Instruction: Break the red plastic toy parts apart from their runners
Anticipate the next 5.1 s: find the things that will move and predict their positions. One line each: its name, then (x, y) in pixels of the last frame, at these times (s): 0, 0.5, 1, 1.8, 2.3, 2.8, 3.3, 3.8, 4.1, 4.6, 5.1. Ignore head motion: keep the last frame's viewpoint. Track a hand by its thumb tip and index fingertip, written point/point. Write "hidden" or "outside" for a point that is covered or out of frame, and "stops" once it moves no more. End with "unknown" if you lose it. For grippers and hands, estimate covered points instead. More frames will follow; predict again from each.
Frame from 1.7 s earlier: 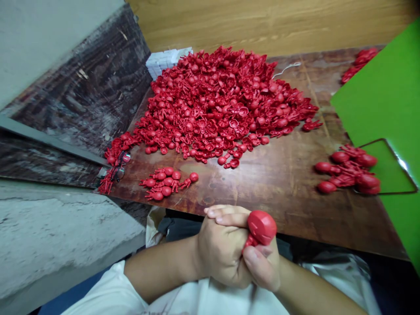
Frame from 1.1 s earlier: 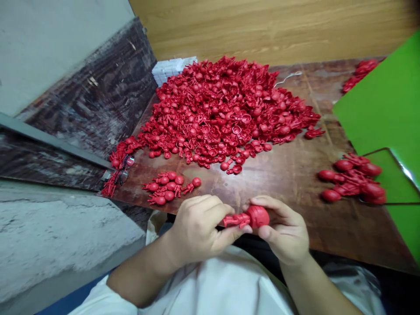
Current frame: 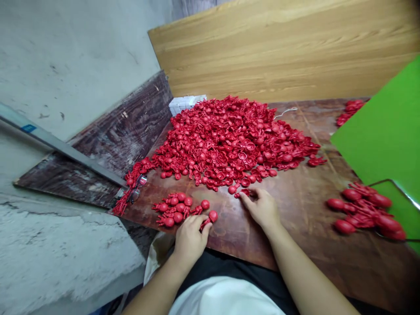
red plastic doll half: (245, 192) (254, 194) (248, 187) (255, 200) (257, 204) (255, 205) (255, 202) (255, 200) (254, 198) (253, 200) (252, 201)
left hand: (208, 224)/(208, 219) (211, 194)/(208, 208) (207, 163)/(202, 151) (247, 199)/(244, 188) (253, 206)/(254, 192) (250, 206)/(249, 193) (249, 204)/(249, 189) (249, 205)/(249, 189) (251, 207)/(249, 188) (251, 208)/(248, 188) (256, 207)/(247, 191)
right hand: (242, 193)/(247, 191) (250, 190)/(256, 190) (247, 191)/(247, 181) (254, 189)/(252, 190) (255, 197)/(254, 194) (255, 202)/(253, 197) (255, 200)/(254, 195) (254, 200)/(254, 196) (252, 201)/(251, 193) (248, 203)/(252, 196) (246, 204)/(250, 197)

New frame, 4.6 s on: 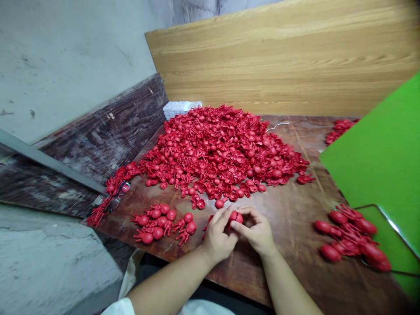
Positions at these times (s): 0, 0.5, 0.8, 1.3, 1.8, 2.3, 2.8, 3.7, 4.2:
red plastic doll half: (238, 219) (237, 220) (235, 220) (235, 221) (236, 227) (237, 232) (237, 234) (236, 222) (238, 222)
red plastic doll half: (234, 217) (232, 217) (231, 218) (233, 220) (233, 227) (234, 231) (235, 234) (235, 221) (237, 221)
left hand: (236, 227)/(234, 205) (241, 226)/(234, 207) (241, 224)/(238, 214) (242, 227)/(240, 211) (244, 238)/(240, 227) (244, 236)/(239, 234) (244, 239)/(242, 240) (239, 224)/(235, 214) (239, 229)/(237, 233)
right hand: (233, 222)/(237, 214) (231, 223)/(235, 216) (230, 222)/(235, 217) (238, 216)/(238, 206) (238, 222)/(225, 213) (230, 249)/(222, 213) (231, 233)/(223, 222) (236, 218)/(239, 215) (246, 222)/(235, 213)

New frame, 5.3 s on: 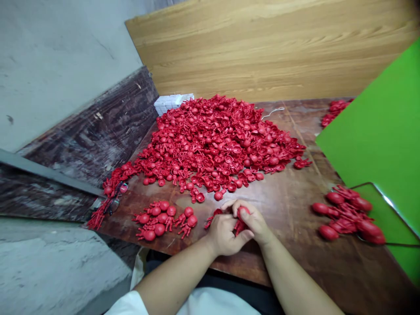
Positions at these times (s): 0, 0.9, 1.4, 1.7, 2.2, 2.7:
left hand: (252, 233)/(242, 232) (240, 223)/(240, 233) (240, 231)/(240, 236) (240, 234)/(240, 237) (236, 226)/(237, 235) (237, 226)/(238, 234)
right hand: (241, 210)/(236, 217) (245, 219)/(226, 209) (229, 237)/(218, 210) (225, 236)/(215, 213) (224, 224)/(214, 216) (224, 222)/(214, 215)

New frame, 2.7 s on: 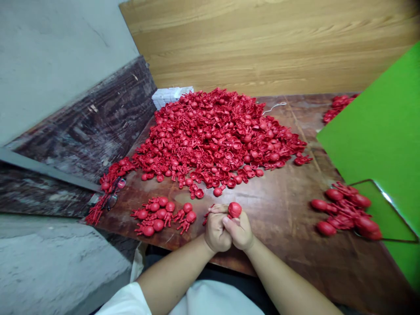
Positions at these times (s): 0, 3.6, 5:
red plastic doll half: (234, 212) outside (240, 301)
red plastic doll half: (233, 211) outside (238, 306)
left hand: (237, 222)/(237, 229) outside outside
right hand: (223, 218)/(214, 211) outside outside/(244, 282)

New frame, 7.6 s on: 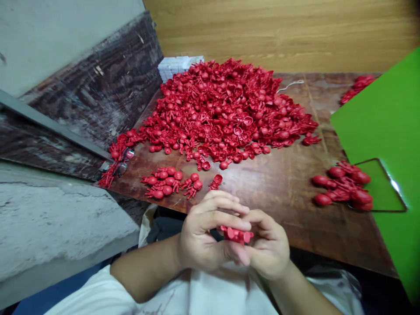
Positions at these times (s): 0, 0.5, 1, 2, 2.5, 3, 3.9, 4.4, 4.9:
red plastic doll half: (237, 234) (238, 240) (241, 238) (251, 238) (247, 231) (247, 247) (232, 236) (201, 194) (201, 195)
red plastic doll half: (236, 236) (237, 242) (239, 241) (249, 240) (245, 233) (246, 249) (230, 238) (200, 194) (201, 195)
red plastic doll half: (216, 182) (216, 182) (216, 182) (216, 182) (216, 182) (216, 182) (216, 182) (216, 183) (247, 171)
left hand: (259, 276)/(251, 231) (264, 277)/(259, 238) (264, 256)/(259, 242) (259, 251)/(258, 234) (244, 244)/(245, 237) (245, 260)/(255, 249) (236, 261)/(243, 243) (200, 202)/(195, 193) (203, 165)/(200, 173)
right hand: (237, 257)/(239, 223) (237, 261)/(237, 238) (260, 310)/(254, 184) (257, 266)/(232, 221) (262, 245)/(242, 213) (251, 253)/(230, 227) (233, 232)/(221, 218) (216, 180)/(224, 173) (240, 167)/(248, 170)

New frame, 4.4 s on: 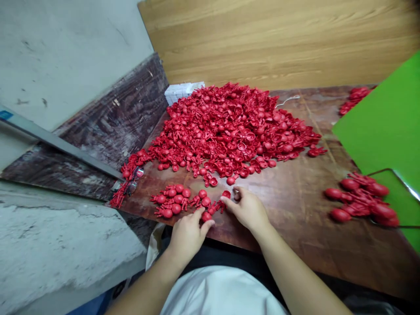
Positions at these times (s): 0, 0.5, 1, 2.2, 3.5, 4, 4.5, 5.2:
red plastic doll half: (224, 199) (255, 187) (251, 190) (251, 194) (253, 200) stops
red plastic doll half: (211, 179) (211, 179) (216, 180) (248, 200) stops
left hand: (210, 221)/(204, 211) (211, 182)/(208, 189) (221, 184)/(213, 177) (251, 204)/(249, 196) (247, 198)/(244, 192) (247, 198)/(244, 193) (247, 199)/(243, 193) (250, 202)/(243, 195)
right hand: (224, 197)/(232, 189) (248, 183)/(256, 185) (255, 179)/(249, 183) (251, 195)/(245, 186) (254, 197)/(252, 190) stops

